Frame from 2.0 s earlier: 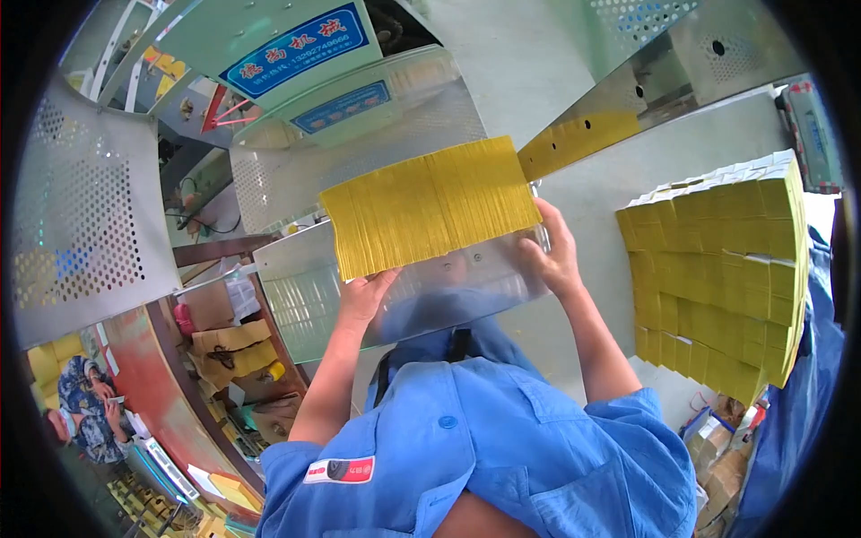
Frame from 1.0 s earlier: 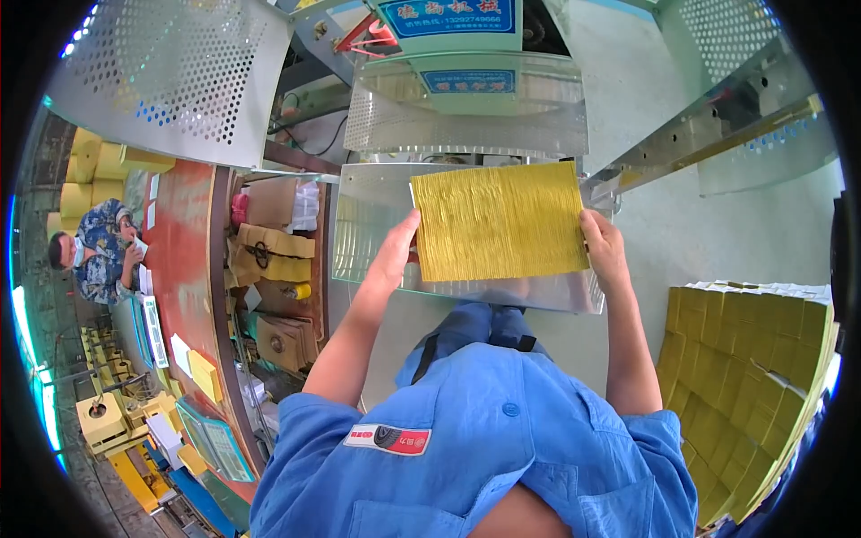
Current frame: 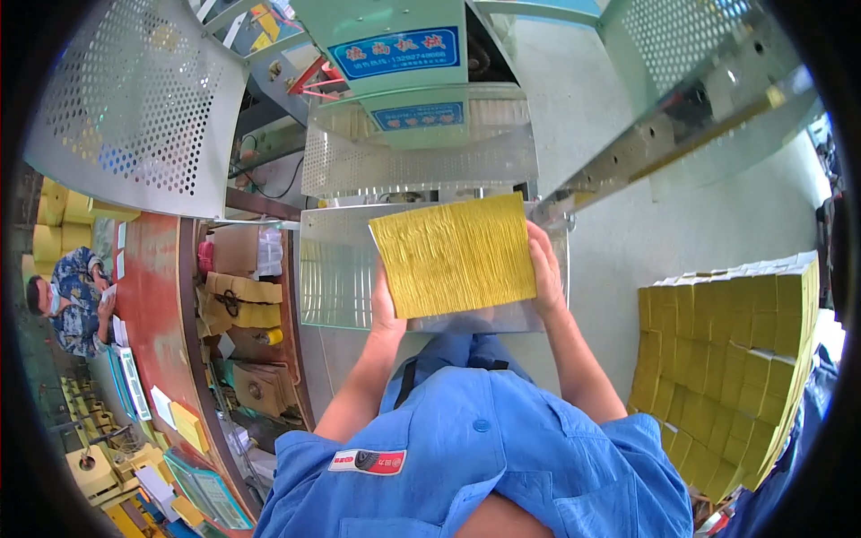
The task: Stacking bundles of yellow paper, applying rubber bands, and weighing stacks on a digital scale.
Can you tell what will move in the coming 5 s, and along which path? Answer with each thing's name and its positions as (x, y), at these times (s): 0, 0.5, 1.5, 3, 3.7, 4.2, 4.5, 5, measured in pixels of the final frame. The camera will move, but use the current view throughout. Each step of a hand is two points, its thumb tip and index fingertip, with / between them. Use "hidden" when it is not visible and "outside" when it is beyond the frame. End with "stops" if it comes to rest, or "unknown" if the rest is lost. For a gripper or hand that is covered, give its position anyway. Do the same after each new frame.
yellow paper bundle with crinkled edges: (455, 256) (455, 188) (461, 190) (439, 272) (479, 359) (580, 476) (618, 487) (719, 499)
left hand: (377, 261)/(399, 249) (376, 181)/(402, 175) (398, 191)/(410, 177) (335, 260)/(354, 255) (466, 342)/(478, 324) (618, 473)/(623, 462) (662, 478)/(658, 473) (753, 491)/(748, 484)
right hand: (531, 242)/(519, 225) (524, 188)/(518, 165) (526, 186)/(519, 166) (535, 279)/(524, 283) (540, 376)/(534, 357) (580, 501)/(584, 486) (609, 518)/(616, 504) (713, 532)/(713, 517)

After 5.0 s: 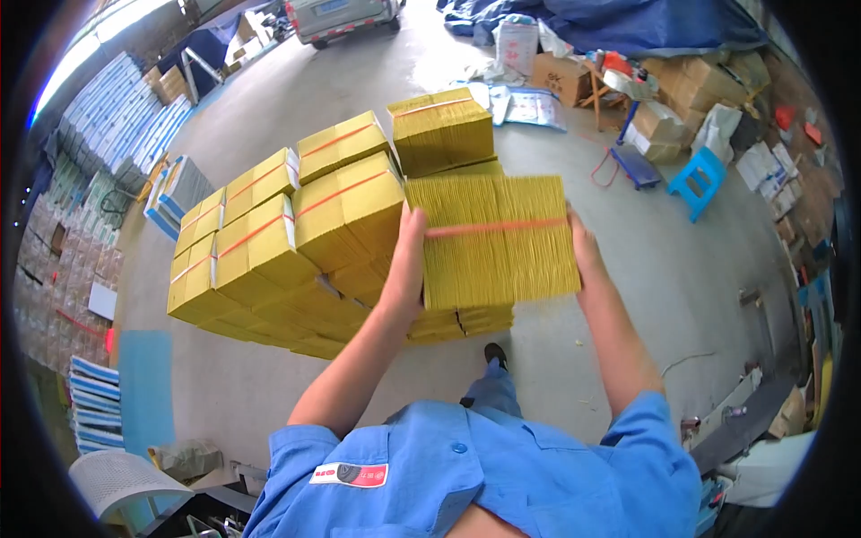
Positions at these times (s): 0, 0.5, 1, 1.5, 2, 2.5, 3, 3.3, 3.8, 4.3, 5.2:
yellow paper bundle with crinkled edges: (495, 239) (459, 185) (447, 181) (453, 169) (453, 169) (453, 169) (453, 169) hidden hidden hidden hidden
left hand: (412, 209)/(434, 201) (427, 162)/(400, 159) (423, 164)/(394, 154) (456, 397)/(446, 382) (507, 485)/(494, 479) (535, 516)/(521, 512) outside outside outside unknown
right hand: (571, 199)/(545, 210) (506, 146)/(492, 162) (503, 146)/(491, 153) (558, 344)/(547, 347) (496, 474)/(485, 471) outside outside outside outside unknown

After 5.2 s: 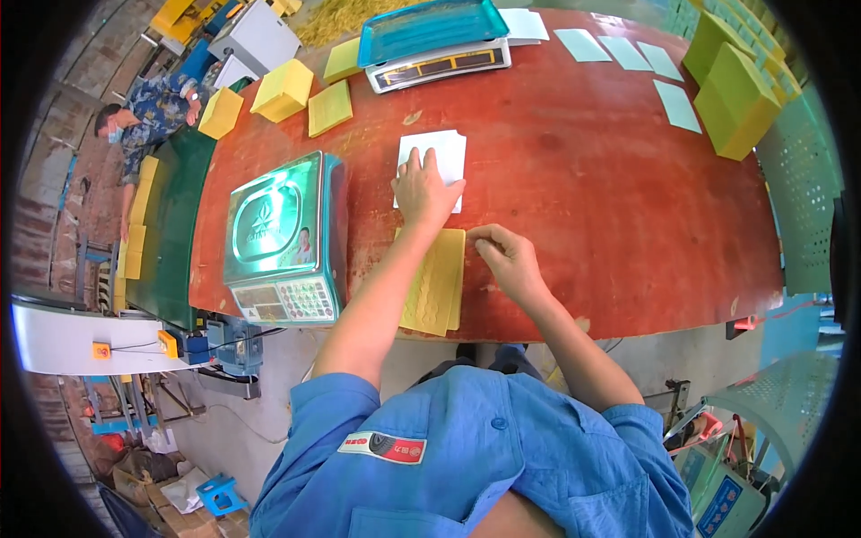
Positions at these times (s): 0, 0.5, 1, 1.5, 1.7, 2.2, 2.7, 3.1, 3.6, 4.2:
white paper sheet: (436, 159) (434, 159) (426, 157) (429, 149) (428, 145) (419, 144) (419, 146) (411, 147) (407, 139) (692, 148)
white paper sheet: hidden hidden (446, 168) (447, 165) (444, 149) (438, 147) (438, 149) (428, 150) (430, 141) (698, 201)
left hand: (458, 183)/(428, 153) (457, 184)/(432, 162) (429, 176)/(423, 175) (424, 178)/(430, 163) (442, 175)/(434, 169) (441, 172)/(430, 171) (442, 175)/(430, 172) (427, 176)/(425, 176) (419, 167)/(418, 167) (665, 127)/(665, 122)
right hand: (481, 244)/(471, 236) (478, 228)/(469, 222) (470, 193)/(460, 184) (465, 183)/(460, 171) (464, 182)/(455, 165) (459, 182)/(447, 164) (461, 184)/(449, 164) (467, 162)/(468, 144) (439, 165)/(445, 169) (712, 213)/(708, 208)

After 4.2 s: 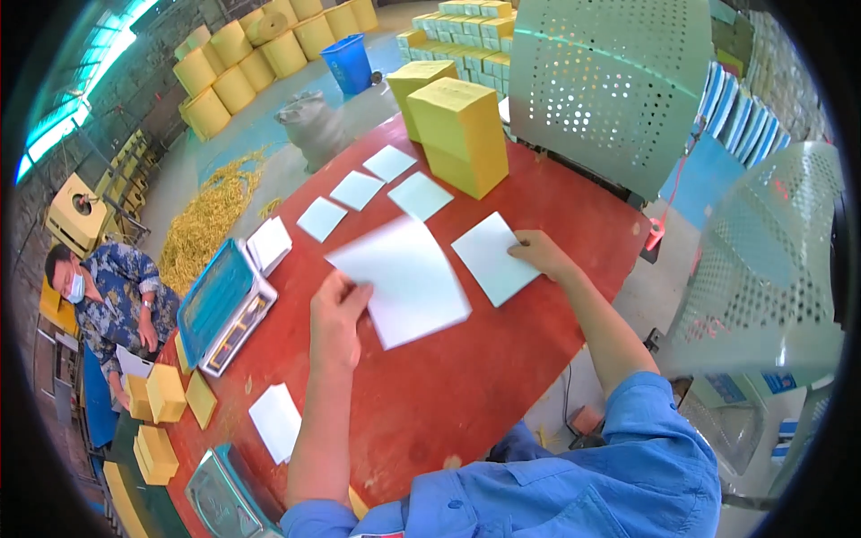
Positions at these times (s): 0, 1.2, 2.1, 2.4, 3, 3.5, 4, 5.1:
smooth yellow paper bundle: (460, 137) (469, 140) (505, 237) (484, 401) (449, 449) (482, 456) (661, 501) (664, 501)
white paper sheet: (404, 280) (449, 103) (503, 171) (490, 368) (434, 459) (379, 475) (672, 465) hidden
white paper sheet: (494, 258) (525, 154) (541, 269) (545, 331) (504, 474) (576, 508) outside (702, 512)
left hand: (370, 288)/(369, 282) (448, 80)/(429, 69) (501, 167)/(480, 144) (491, 377)/(492, 317) (441, 469)/(434, 401) (419, 465)/(430, 419) (655, 503)/(658, 472) (674, 501)/(669, 476)
right hand: (513, 254)/(508, 253) (529, 140)/(518, 144) (511, 188)/(497, 185) (542, 335)/(519, 328) (513, 469)/(499, 456) (586, 500)/(574, 499) (696, 537)/(693, 533) (696, 520)/(709, 503)

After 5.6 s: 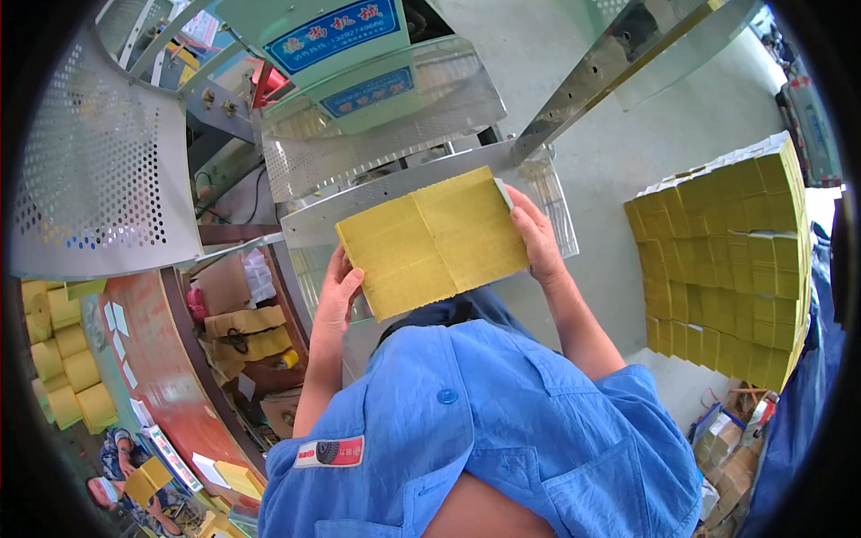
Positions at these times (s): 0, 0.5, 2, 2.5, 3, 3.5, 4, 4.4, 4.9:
smooth yellow paper bundle: (432, 242) (434, 243) (431, 243) (432, 244) (433, 243) (435, 243) (431, 244) (429, 241) (417, 152)
left hand: (361, 270)/(351, 240) (363, 271)/(355, 241) (338, 239)/(341, 216) (328, 243)/(335, 225) (344, 256)/(347, 249) (343, 251)/(349, 251) (343, 255)/(357, 239) (346, 255)/(370, 237) (345, 154)/(368, 146)
right hand: (515, 208)/(500, 189) (511, 191)/(510, 190) (510, 205)/(494, 192) (509, 204)/(494, 192) (511, 205)/(495, 193) (512, 204)/(498, 195) (503, 209)/(490, 196) (499, 205)/(482, 189) (484, 121)/(467, 115)

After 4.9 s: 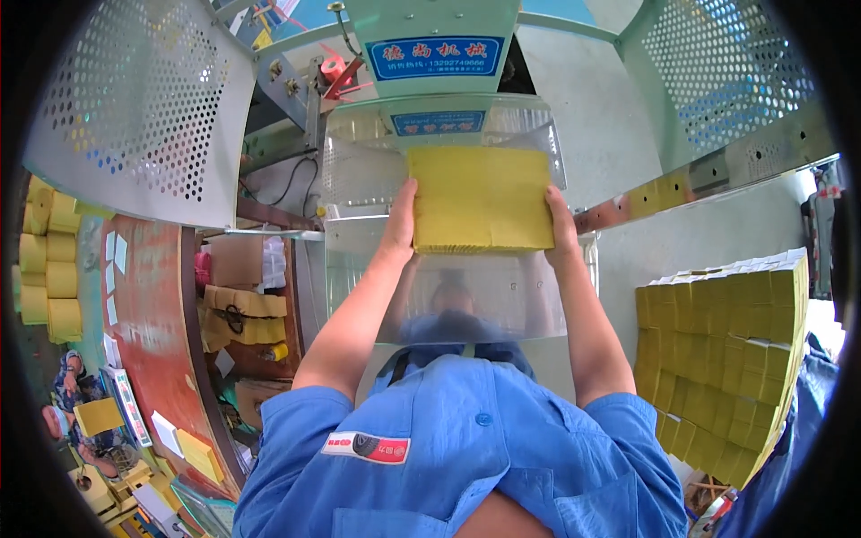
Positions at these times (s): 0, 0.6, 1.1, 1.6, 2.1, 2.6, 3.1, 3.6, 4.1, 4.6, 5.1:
smooth yellow paper bundle: (480, 199) (483, 197) (490, 193) (497, 193) (494, 191) (465, 262) (441, 262) (547, 399) (606, 432) (649, 363) (626, 327)
left hand: (413, 179)/(434, 178) (421, 195)/(419, 172) (433, 195)/(435, 180) (449, 192)/(449, 179) (443, 188)/(444, 178) (383, 265)/(387, 278) (412, 246)/(431, 252) (568, 354)/(564, 356) (635, 385)/(621, 389) (671, 331)/(656, 325) (639, 302)/(632, 299)
right hand: (550, 189)/(533, 177) (554, 196)/(538, 180) (558, 189)/(541, 177) (563, 190)/(540, 188) (559, 189)/(537, 184) (544, 262)/(538, 261) (512, 252)/(505, 244) (574, 420)/(573, 407) (616, 453)/(610, 445) (653, 386)/(647, 383) (634, 344)/(625, 342)

